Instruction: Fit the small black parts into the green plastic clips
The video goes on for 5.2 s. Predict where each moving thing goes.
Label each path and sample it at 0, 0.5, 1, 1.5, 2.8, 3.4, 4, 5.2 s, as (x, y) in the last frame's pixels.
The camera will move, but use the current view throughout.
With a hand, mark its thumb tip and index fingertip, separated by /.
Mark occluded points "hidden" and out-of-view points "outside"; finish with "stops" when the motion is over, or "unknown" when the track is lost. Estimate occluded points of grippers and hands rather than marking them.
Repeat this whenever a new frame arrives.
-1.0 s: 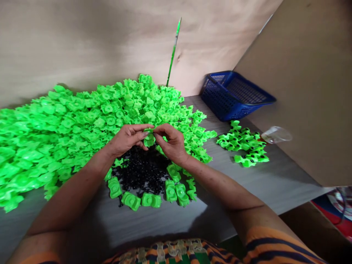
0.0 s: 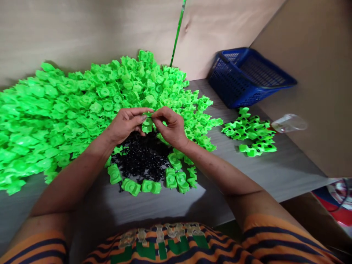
green plastic clip: (147, 123) (139, 110) (140, 110) (144, 109) (141, 108) (148, 115) stops
small black axle part: (148, 115) (136, 103) (137, 103) (141, 101) (137, 99) (147, 108) stops
small black axle part: hidden hidden (147, 134) (152, 123) (149, 126) (150, 122) stops
left hand: (153, 119)/(154, 115) (139, 112)/(140, 98) (140, 112)/(142, 97) (142, 108)/(145, 96) (138, 107)/(142, 94) (147, 121)/(155, 104) (151, 121)/(153, 100) (152, 122)/(152, 97)
right hand: (152, 117)/(151, 118) (150, 133)/(150, 135) (147, 138)/(147, 139) (156, 121)/(154, 122) (148, 125)/(151, 124) (153, 122)/(152, 123) stops

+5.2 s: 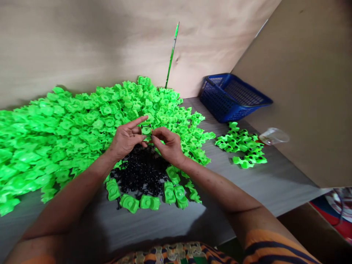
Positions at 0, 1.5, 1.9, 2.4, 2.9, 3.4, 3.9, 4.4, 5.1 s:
green plastic clip: (146, 131) (186, 107) (247, 128) hidden hidden hidden hidden hidden hidden
small black axle part: (146, 125) (185, 101) hidden hidden hidden hidden hidden hidden hidden
small black axle part: (149, 136) (186, 112) hidden hidden hidden hidden hidden hidden hidden
small black axle part: hidden hidden hidden hidden hidden (135, 141) (137, 140) (145, 131) (146, 130)
left hand: (149, 137)/(149, 115) (138, 139)/(142, 137) (140, 142)/(141, 140) (140, 142)/(138, 143) (135, 141)/(135, 144) (134, 145)/(137, 148) (139, 143)/(139, 145) (147, 137)/(148, 124) (150, 136)/(148, 123)
right hand: (150, 137)/(150, 138) (181, 113)/(191, 106) (239, 124)/(251, 127) (155, 144)/(155, 144) (154, 139)/(154, 142) (148, 137)/(147, 141) (152, 137)/(149, 140) (149, 131)/(150, 135) (150, 129)/(153, 135)

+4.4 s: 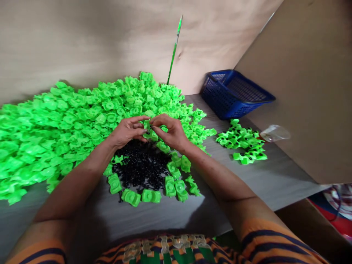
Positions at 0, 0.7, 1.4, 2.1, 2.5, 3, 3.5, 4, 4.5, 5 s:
green plastic clip: (147, 128) (150, 129) (151, 131) (150, 130) (150, 127) (140, 119) (141, 120) (142, 122) (147, 124) (145, 122)
small black axle part: (148, 126) (149, 124) (151, 124) (150, 124) (150, 120) (137, 114) (139, 115) (140, 117) (146, 120) (143, 118)
left hand: (149, 132)/(150, 119) (152, 131)/(150, 119) (153, 125)/(151, 120) (153, 126)/(151, 121) (150, 120)/(148, 116) (139, 120)/(138, 109) (141, 120)/(140, 110) (142, 121)/(140, 110) (149, 126)/(147, 115) (146, 124)/(143, 113)
right hand: (152, 126)/(152, 130) (152, 124)/(156, 130) (153, 123)/(156, 130) (153, 125)/(154, 129) (153, 122)/(154, 126) (147, 141)/(144, 142) (150, 142)/(145, 142) (150, 134)/(151, 138) (151, 125)/(154, 131) (152, 128)/(153, 130)

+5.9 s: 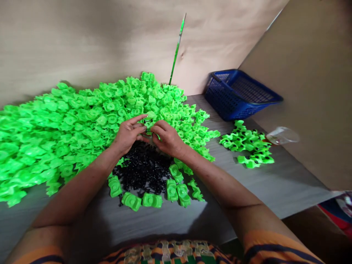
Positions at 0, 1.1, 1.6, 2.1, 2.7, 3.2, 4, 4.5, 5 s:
green plastic clip: (149, 126) (148, 123) (148, 123) (148, 123) (149, 123) (156, 120) (190, 102) (264, 129) (218, 125)
small black axle part: (147, 122) (147, 118) (148, 119) (147, 120) (148, 120) (156, 115) (188, 98) hidden hidden
small black axle part: (150, 133) (151, 128) (151, 128) (151, 128) (151, 128) (156, 124) (187, 108) hidden hidden
left hand: (150, 128)/(149, 116) (151, 130)/(149, 113) (153, 130)/(150, 113) (153, 130)/(150, 114) (153, 129)/(149, 113) (140, 121)/(139, 107) (133, 139)/(136, 138) (135, 138)/(136, 139) (139, 133)/(137, 136)
right hand: (153, 132)/(149, 136) (149, 129)/(153, 129) (149, 128)/(154, 128) (149, 128)/(153, 129) (149, 128)/(155, 130) (152, 124)/(160, 118) (184, 109)/(189, 108) (265, 133)/(263, 130) (171, 133)/(169, 133)

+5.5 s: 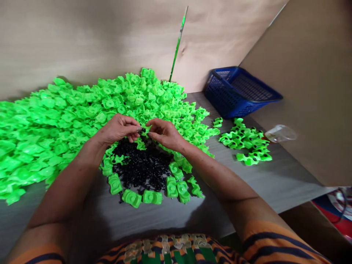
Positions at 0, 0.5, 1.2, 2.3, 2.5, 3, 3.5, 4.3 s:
green plastic clip: (146, 131) (148, 133) (156, 123) (156, 123) (155, 125) (153, 128) stops
small black axle part: (141, 131) (146, 131) (157, 117) (157, 118) (156, 121) (152, 122) stops
left hand: (144, 130)/(141, 131) (146, 128)/(146, 132) (152, 131)/(152, 132) (156, 127)/(150, 127) (159, 131)/(151, 127) (158, 127)/(150, 126) (155, 128)/(151, 114) (157, 120)/(152, 117)
right hand: (147, 134)/(145, 129) (145, 134)/(146, 133) (157, 119)/(157, 115) (156, 121)/(155, 117) (154, 122)/(154, 119) (155, 124)/(152, 121) (157, 125)/(153, 123) (155, 124)/(155, 120)

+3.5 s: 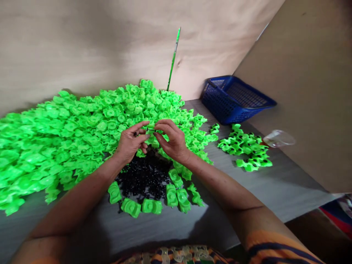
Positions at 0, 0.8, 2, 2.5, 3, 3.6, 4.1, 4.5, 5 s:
green plastic clip: (151, 134) (150, 135) (150, 135) (152, 133) (151, 137) (148, 132) (149, 133) (145, 130) (142, 130)
small black axle part: (151, 130) (151, 128) (150, 129) (151, 128) (148, 130) (143, 125) (144, 125) (141, 123) (141, 125)
small black axle part: hidden hidden hidden hidden hidden hidden hidden (141, 145) (152, 135)
left hand: (153, 136)/(149, 122) (154, 128)/(150, 125) (155, 130)/(150, 127) (158, 133)/(149, 123) (157, 136)/(147, 137) (149, 126)/(148, 130) (151, 127)/(150, 130) (148, 124)/(147, 130) (145, 128)/(141, 116)
right hand: (155, 133)/(151, 132) (153, 132)/(153, 128) (150, 131)/(153, 130) (151, 129)/(154, 128) (152, 128)/(154, 125) (144, 144)/(143, 143) (141, 144)/(139, 144) (143, 145)/(142, 148) (152, 134)/(153, 135)

